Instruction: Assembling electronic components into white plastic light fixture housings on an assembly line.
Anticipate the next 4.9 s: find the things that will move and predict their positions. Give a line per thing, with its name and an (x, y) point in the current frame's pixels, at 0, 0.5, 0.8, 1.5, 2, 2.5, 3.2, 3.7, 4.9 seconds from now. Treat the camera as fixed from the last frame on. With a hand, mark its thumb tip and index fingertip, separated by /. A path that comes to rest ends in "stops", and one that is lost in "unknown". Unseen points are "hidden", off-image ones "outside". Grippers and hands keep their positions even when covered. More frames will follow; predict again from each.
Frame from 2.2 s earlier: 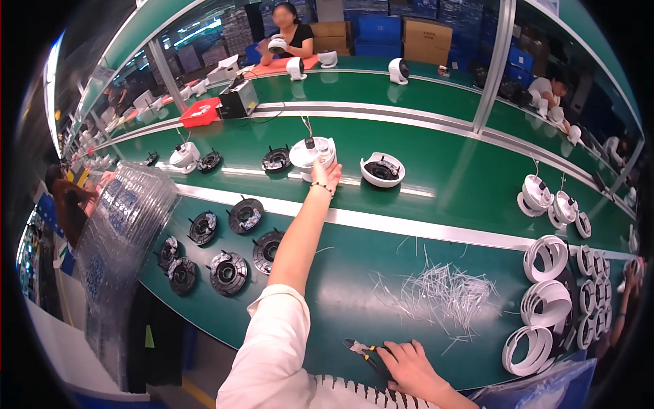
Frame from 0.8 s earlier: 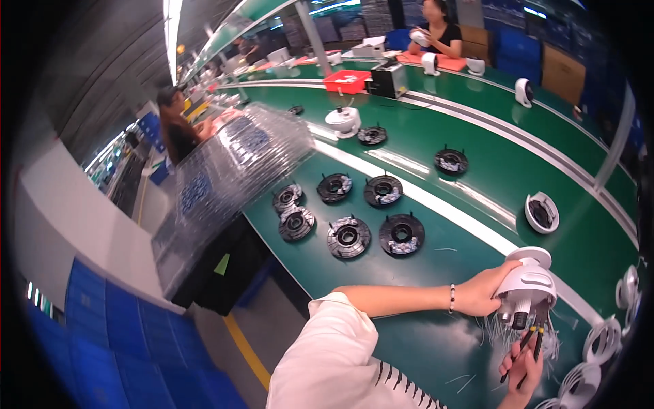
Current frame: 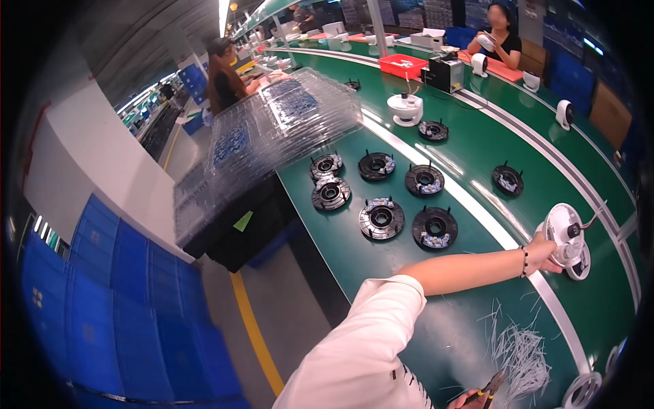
cutting pliers with black and yellow handles: (487, 393) (486, 383) (486, 386) (474, 387) (446, 365) (457, 367) stops
white dome housing with wires: (562, 233) (547, 214) (555, 230) (582, 268) stops
black disc with circuit board: (507, 180) (507, 180) (507, 180) (507, 180) (557, 212) (572, 230) (559, 257) (555, 256) (568, 274)
white plastic ring: outside outside outside outside outside outside outside outside (470, 357)
left hand: (555, 250)/(560, 234) (549, 233)/(555, 231) (556, 236)/(555, 239) (528, 202)/(520, 211) (533, 195)/(528, 179) (540, 215)/(542, 201) (527, 212)/(530, 200) (524, 213)/(528, 201) (530, 257)/(535, 235)
right hand: outside/(478, 390) outside/(469, 383) outside/(464, 383) outside/(461, 382) (434, 383)/(457, 365) (434, 379)/(457, 366) outside outside (440, 342)/(443, 354)

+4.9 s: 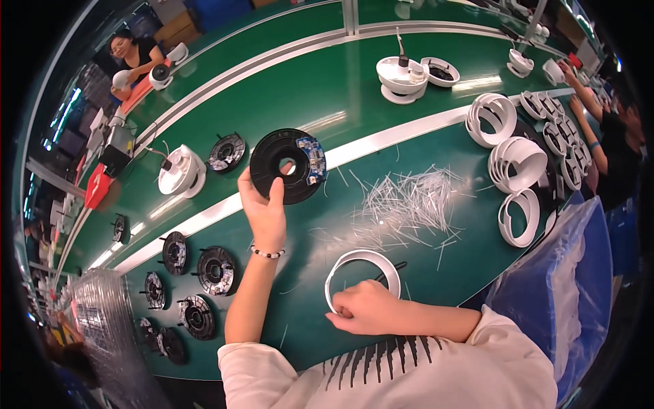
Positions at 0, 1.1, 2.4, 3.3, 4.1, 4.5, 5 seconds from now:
cutting pliers with black and yellow handles: (374, 281) (374, 281) (374, 281) (374, 281) (375, 310) (435, 231) (407, 210)
white dome housing with wires: (181, 171) (181, 171) (181, 171) (181, 171) (252, 125) (281, 153) (411, 176)
black disc with circuit board: (287, 166) (344, 209) (386, 115) (447, 72) stops
black disc with circuit board: (227, 152) (227, 152) (227, 152) (302, 144) (236, 220) stops
white plastic ring: (363, 283) (354, 206) (388, 114) (447, 72) stops
left hand: (277, 179)/(257, 162) (287, 183)/(348, 180) (344, 111)/(350, 107) (312, 168)/(303, 158) (277, 119)/(288, 120) (306, 173)/(298, 148) (333, 223)/(327, 177)
right hand: (331, 315)/(347, 313) (347, 257)/(388, 157) (378, 230)/(416, 174) (357, 319)/(340, 295) (410, 313)/(394, 291) (438, 266)/(411, 245) (422, 229)/(388, 234)

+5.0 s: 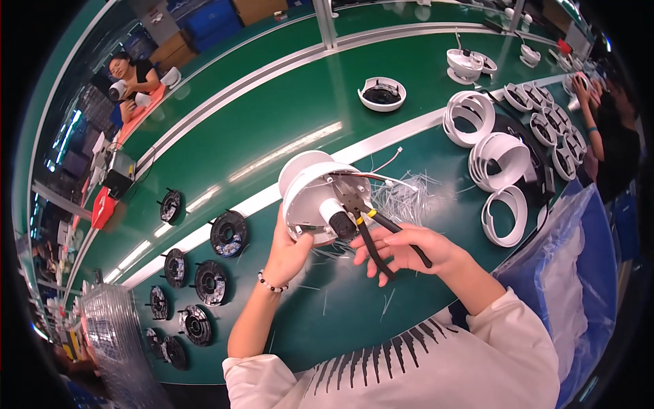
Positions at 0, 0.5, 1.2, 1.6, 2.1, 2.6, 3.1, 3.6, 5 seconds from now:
cutting pliers with black and yellow handles: (370, 221) (383, 224) (370, 316) (360, 304) stops
white dome housing with wires: (323, 197) (331, 195) (336, 113) (456, 68) stops
black disc with circuit board: (171, 206) (171, 206) (171, 206) (171, 206) (203, 179) (138, 221) (147, 259) (195, 231) (238, 230)
white plastic ring: (504, 216) (504, 216) (504, 216) (504, 216) (508, 217) (454, 253) (370, 295) (362, 296) (268, 216)
left hand: (309, 235)/(302, 193) (321, 232)/(310, 192) (336, 125)/(343, 118) (281, 128)/(284, 129) (214, 176)/(185, 172) (213, 162)/(198, 158) (258, 184)/(234, 176) (242, 192)/(241, 180) (251, 200)/(278, 178)
right hand: (386, 238)/(356, 244) (397, 233)/(374, 253) (392, 326)/(378, 298) (377, 320)/(364, 290) (506, 224)/(521, 208) (501, 216)/(500, 220) (360, 329)/(356, 314) (368, 326)/(352, 265) (292, 259)/(296, 162)

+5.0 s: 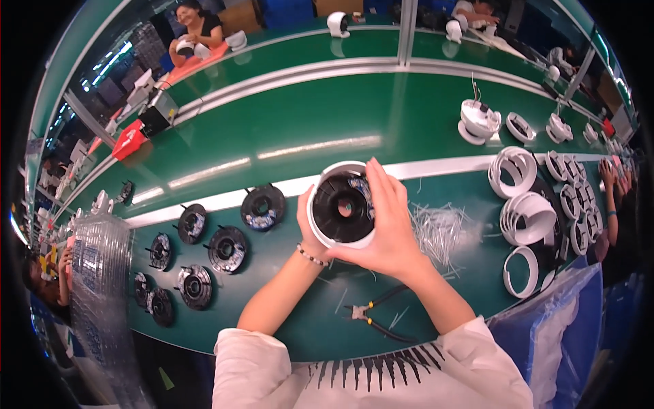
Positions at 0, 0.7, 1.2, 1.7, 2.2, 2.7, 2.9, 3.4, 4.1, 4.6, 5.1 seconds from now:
black disc with circuit board: (263, 208) (263, 208) (263, 208) (263, 208) (263, 208) (263, 208) (263, 208) (258, 210) (300, 193) (371, 221) (358, 234)
black disc with circuit board: (343, 207) (350, 209) (347, 208) (350, 211) (353, 201) (369, 130) (371, 133) (458, 124) stops
white plastic ring: (343, 204) (354, 208) (351, 207) (349, 210) (352, 199) (369, 131) (371, 132) (458, 124) stops
white plastic ring: (520, 272) (520, 272) (520, 272) (520, 272) (520, 272) (520, 272) (516, 272) (412, 286) (377, 301) (385, 219) (372, 228)
left hand: (310, 184)/(344, 173) (301, 182)/(350, 173) (305, 184)/(341, 174) (285, 194)/(353, 180) (329, 202)/(354, 176) (355, 120)/(370, 121) (360, 123)/(358, 126) (253, 201)/(251, 180) (289, 177)/(283, 163) (369, 242)/(352, 208) (333, 203)/(369, 204)
right hand: (335, 252)/(374, 164) (354, 254)/(377, 161) (341, 251)/(385, 164) (334, 249)/(384, 168) (340, 236)/(409, 172) (506, 296)/(520, 286) (500, 292)/(506, 285) (398, 323)/(401, 317) (373, 335)/(371, 270) (364, 248)/(418, 192) (359, 257)/(395, 193)

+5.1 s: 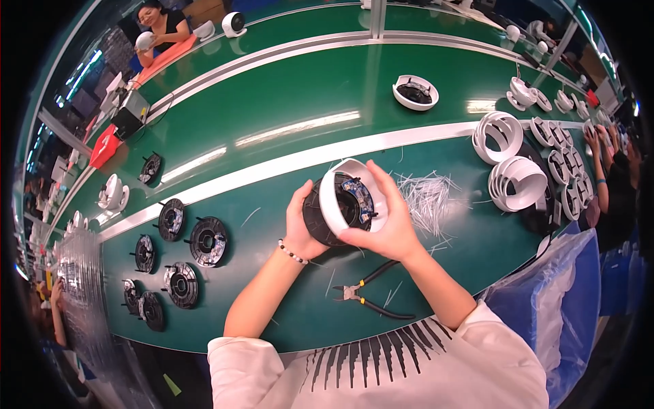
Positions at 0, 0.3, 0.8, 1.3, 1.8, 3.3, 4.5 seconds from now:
black disc with circuit board: (337, 210) (345, 209) (334, 208) (347, 206) (397, 131) (470, 91) (470, 91)
black disc with circuit board: (208, 241) (208, 241) (208, 241) (208, 241) (208, 241) (264, 202) (351, 215)
white plastic ring: (353, 201) (347, 207) (334, 207) (345, 204) (383, 129) (470, 91) (470, 91)
white plastic ring: (520, 183) (520, 183) (520, 183) (520, 183) (523, 185) (368, 290) (348, 214)
left hand: (309, 179)/(348, 177) (306, 187)/(330, 172) (282, 183)/(341, 173) (311, 203)/(339, 182) (325, 113)/(336, 113) (258, 196)/(256, 181) (278, 185)/(352, 177)
right hand: (342, 234)/(374, 163) (329, 248)/(358, 184) (323, 247)/(362, 164) (319, 240)/(378, 171) (525, 178)/(536, 170) (381, 309)/(370, 245) (331, 262)/(370, 166)

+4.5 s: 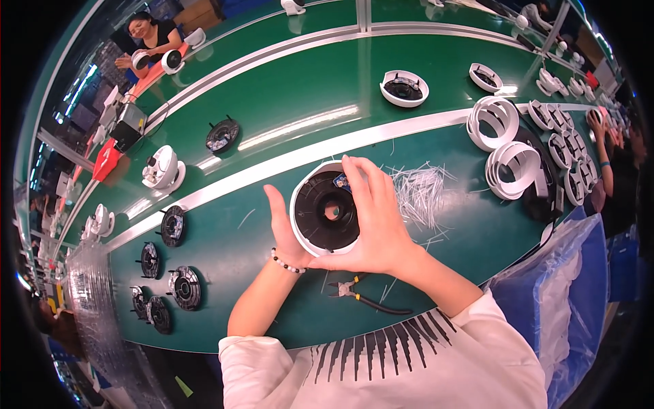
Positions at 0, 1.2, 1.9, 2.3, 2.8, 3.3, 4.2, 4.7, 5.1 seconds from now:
black disc with circuit board: (329, 210) (393, 144) (367, 85) stops
black disc with circuit board: (222, 135) (222, 135) (222, 135) (283, 110) (315, 141) (375, 194) (363, 199) (377, 179) (347, 102)
white plastic ring: (329, 209) (392, 143) (367, 85) stops
white plastic ring: (514, 170) (514, 170) (536, 169) (381, 279) (369, 282) (386, 194) (357, 202) (371, 181) (347, 104)
left hand: (264, 184)/(336, 172) (349, 126)/(373, 126) (326, 76)/(311, 68) (281, 117)/(265, 97) (303, 157)/(293, 142) (374, 230)/(362, 194) (304, 177)/(359, 180) (341, 168)/(366, 165) (326, 88)/(336, 90)
right hand: (319, 258)/(350, 159) (403, 197)/(445, 127) (561, 168)/(562, 164) (409, 254)/(410, 250) (376, 317)/(363, 255) (370, 229)/(415, 167) (345, 245)/(385, 166) (351, 217)/(406, 161) (377, 312)/(363, 259)

